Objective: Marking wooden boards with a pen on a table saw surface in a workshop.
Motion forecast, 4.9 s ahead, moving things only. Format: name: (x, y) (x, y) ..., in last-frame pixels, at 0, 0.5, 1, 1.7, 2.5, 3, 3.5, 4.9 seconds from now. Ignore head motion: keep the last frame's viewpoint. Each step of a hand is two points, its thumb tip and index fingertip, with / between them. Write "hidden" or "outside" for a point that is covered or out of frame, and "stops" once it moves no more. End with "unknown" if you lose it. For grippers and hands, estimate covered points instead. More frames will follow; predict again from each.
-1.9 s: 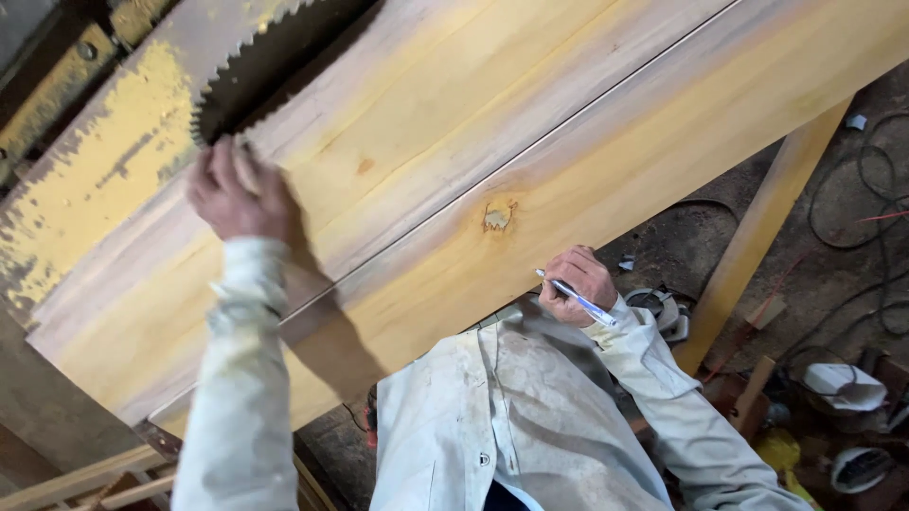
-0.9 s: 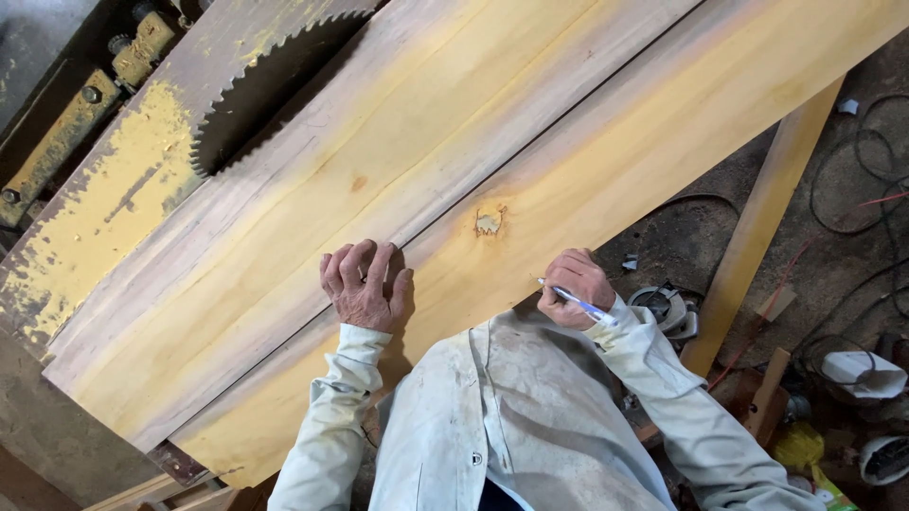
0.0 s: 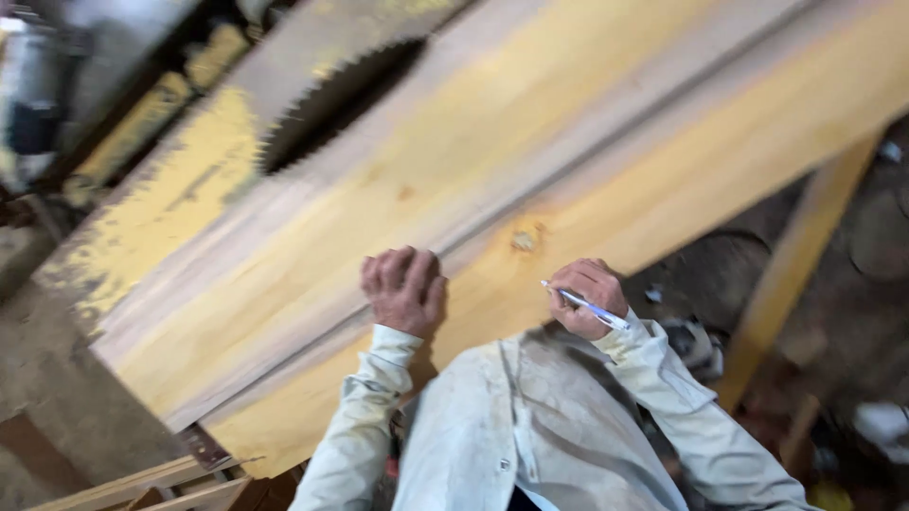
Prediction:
blue and white pen: (587, 305) (427, 122) (442, 132) (523, 193) (549, 51) outside outside (679, 216)
wide pale wooden board: (447, 173) (447, 173) (447, 173) (451, 176) (465, 163) outside outside (194, 117)
yellow wooden board with knot hole: (568, 234) (568, 234) (568, 234) (568, 234) (568, 234) (568, 234) (568, 234) (540, 199)
left hand: (445, 277)/(433, 256) (445, 278)/(429, 256) (445, 277)/(430, 256) (297, 224)/(258, 217) (227, 286)/(177, 310) (4, 158)/outside (111, 24)/(77, 69) (378, 375)/(360, 334)
right hand: (552, 283)/(552, 289) (397, 118)/(400, 116) (409, 124)/(408, 125) (494, 220)/(508, 168) (471, 90)/outside outside outside (664, 169)/(648, 173)

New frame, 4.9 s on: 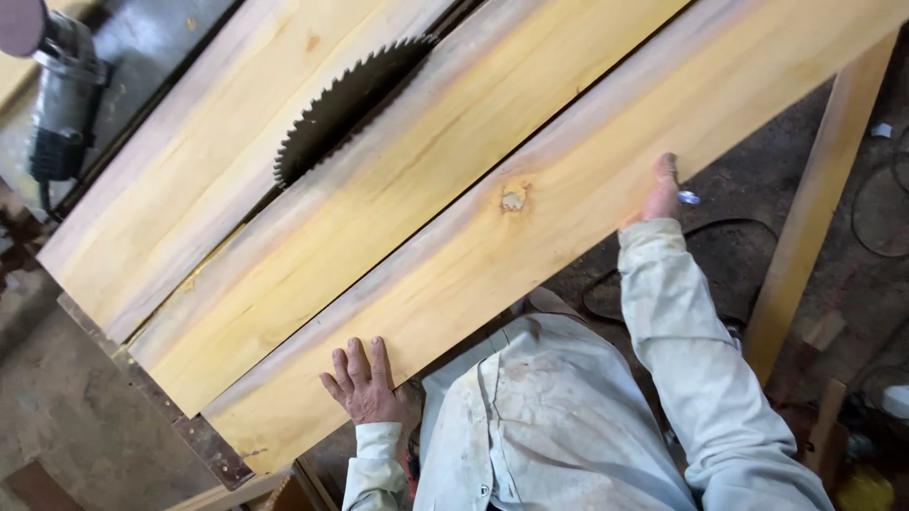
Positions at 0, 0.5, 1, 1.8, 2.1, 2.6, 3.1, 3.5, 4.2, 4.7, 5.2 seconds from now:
blue and white pen: (686, 197) (648, 192) (632, 203) (707, 191) (733, 200) (467, 281) (504, 189) (479, 217) (492, 198) (507, 200) (503, 194)
yellow wooden board with knot hole: (547, 192) (532, 191) (524, 192) (554, 200) (534, 189) stops
right hand: (666, 151)/(650, 160) (637, 154)/(648, 186) (622, 168)/(640, 197) (669, 156)/(681, 152) (693, 174)/(693, 161) (438, 288)/(419, 267) (481, 184)/(478, 156) (454, 217)/(444, 191) (465, 188)/(467, 189) (484, 185)/(482, 186) (493, 182)/(490, 177)

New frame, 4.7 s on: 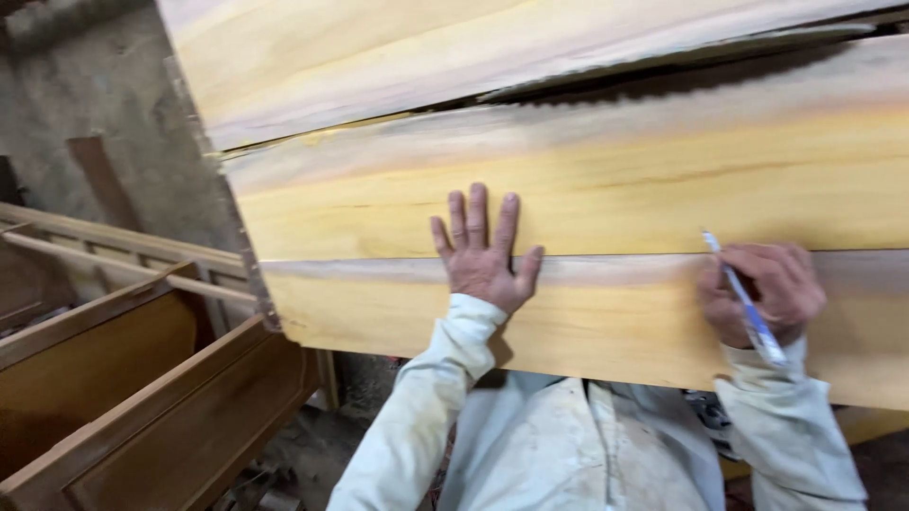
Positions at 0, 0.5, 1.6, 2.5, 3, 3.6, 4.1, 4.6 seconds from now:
blue and white pen: (743, 297) (755, 300) (748, 289) (771, 326) (771, 327) (838, 408) (759, 361) (761, 430)
yellow wooden board with knot hole: (810, 324) (810, 324) (810, 324) (810, 324) (810, 324) (810, 324) (780, 311) (779, 364)
left hand: (542, 248)/(513, 196) (543, 244)/(517, 192) (544, 239)/(518, 191) (546, 240)/(519, 192) (544, 238)/(519, 190) (543, 237)/(517, 189) (565, 279)/(551, 232) (573, 346)/(558, 285)
right hand: (727, 254)/(725, 256) (761, 285)/(749, 259) (728, 251)/(730, 253) (755, 282)/(754, 285) (753, 285)/(749, 286) (817, 364)/(816, 354) (744, 349)/(755, 334) (768, 420)/(759, 406)

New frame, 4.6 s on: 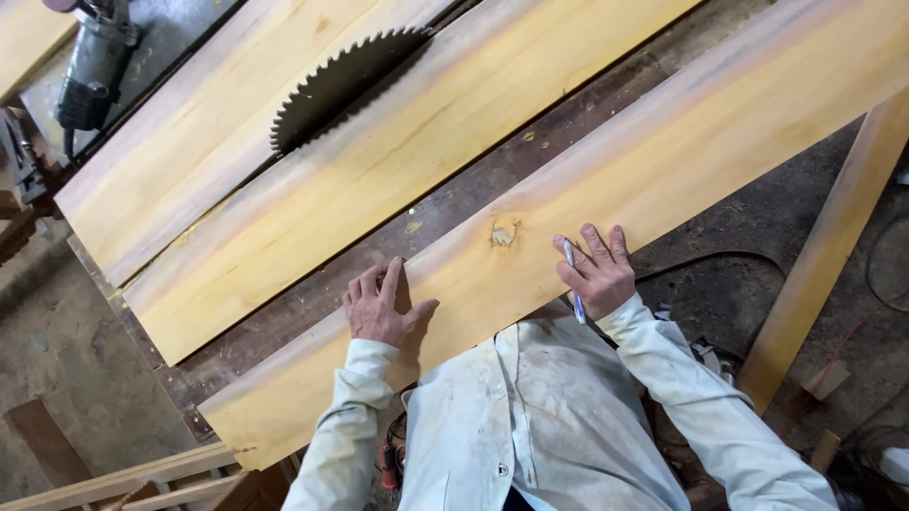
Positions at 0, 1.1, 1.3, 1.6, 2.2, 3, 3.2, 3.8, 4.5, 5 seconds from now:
blue and white pen: (574, 281) (550, 231) (571, 239) (627, 277) (597, 249) (542, 197) (550, 199) (571, 217) (493, 143) (481, 159)
yellow wooden board with dark grain streak: (433, 111) (433, 111) (433, 111) (433, 111) (433, 111) (433, 111) (433, 111) (433, 111) (429, 119) (413, 124)
yellow wooden board with knot hole: (543, 224) (476, 135) (477, 164) (527, 210) (513, 208) stops
left hand: (434, 303)/(398, 262) (345, 221)/(319, 222) (354, 257)/(348, 256) (450, 328)/(452, 308) (451, 319)/(468, 292) (464, 312)/(467, 291) (464, 313)/(467, 290) (462, 331)/(450, 288) (373, 237)/(382, 223) (369, 237)/(388, 223)
right hand: (572, 271)/(561, 265) (524, 212)/(544, 228) (534, 221)/(556, 234) (572, 242)/(576, 229) (544, 218)/(535, 236) (514, 184)/(515, 184) (518, 185)/(521, 182) (557, 190)/(556, 179) (473, 172)/(473, 122) (448, 150)/(457, 142)

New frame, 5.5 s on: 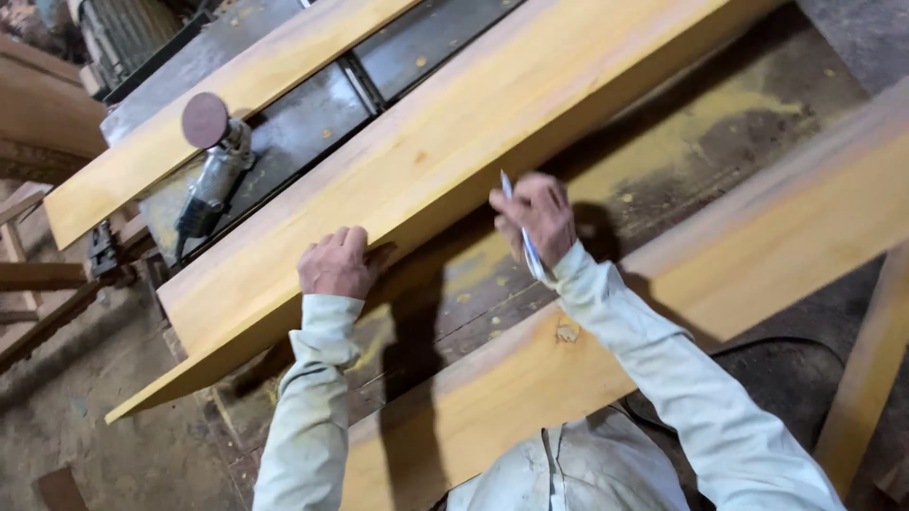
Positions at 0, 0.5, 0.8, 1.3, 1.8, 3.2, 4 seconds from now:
blue and white pen: (521, 227) (499, 238) (497, 235) (516, 270) (599, 128) (765, 352) (681, 312)
yellow wooden board with dark grain streak: (476, 185) (471, 190) (469, 189) (479, 188) (495, 184) (527, 256) (527, 256)
yellow wooden board with knot hole: (604, 329) (604, 329) (604, 329) (604, 329) (604, 329) (609, 320) (563, 250)
left hand: (395, 253)/(358, 255) (394, 255)/(362, 255) (393, 254)/(362, 254) (394, 256)/(366, 255) (401, 255)/(366, 271) (465, 467)/(461, 432) (383, 357)/(350, 347)
right hand: (497, 216)/(491, 199) (477, 218)/(467, 211) (475, 221)/(467, 210) (500, 261)/(490, 244) (588, 138)/(588, 92) (738, 308)/(731, 322) (651, 293)/(660, 289)

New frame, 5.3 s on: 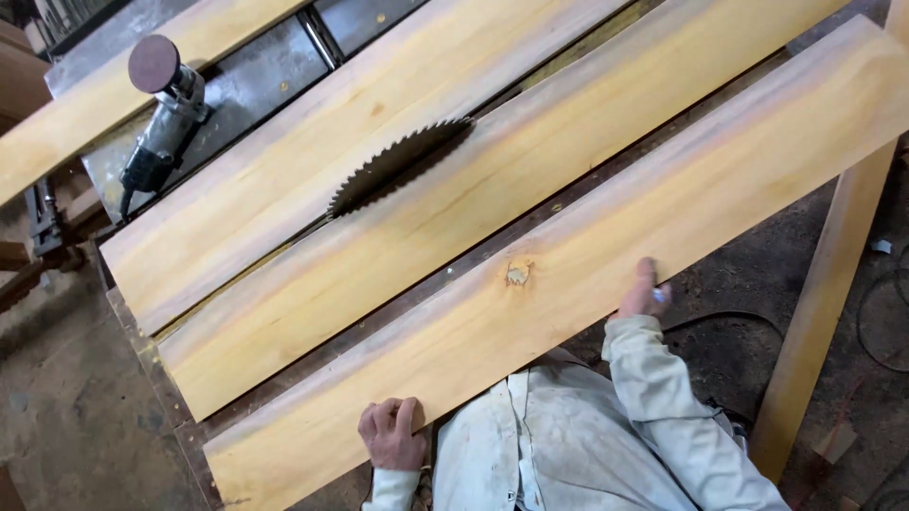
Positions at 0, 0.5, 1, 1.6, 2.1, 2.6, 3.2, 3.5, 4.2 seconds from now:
blue and white pen: (659, 295) (666, 284) (690, 276) (648, 300) (689, 288) (490, 261) (418, 320) (449, 307) (515, 212)
yellow wooden board with knot hole: (551, 270) (545, 260) (552, 261) (586, 263) (601, 274) (312, 245) (544, 292) (539, 290) (522, 260)
left hand: (407, 422)/(412, 401) (386, 418)/(387, 395) (370, 418)/(377, 396) (378, 378)/(356, 391) (424, 419)/(419, 421) (397, 388)/(387, 356) (437, 397)/(465, 384) (442, 394)/(469, 392) (380, 318)/(345, 249)
right hand: (647, 258)/(665, 282) (643, 249)/(669, 262) (653, 238)/(669, 241) (640, 263)/(652, 288) (670, 234)/(663, 239) (448, 246)/(443, 239) (406, 349)/(420, 322) (424, 308)/(428, 304) (484, 231)/(511, 209)

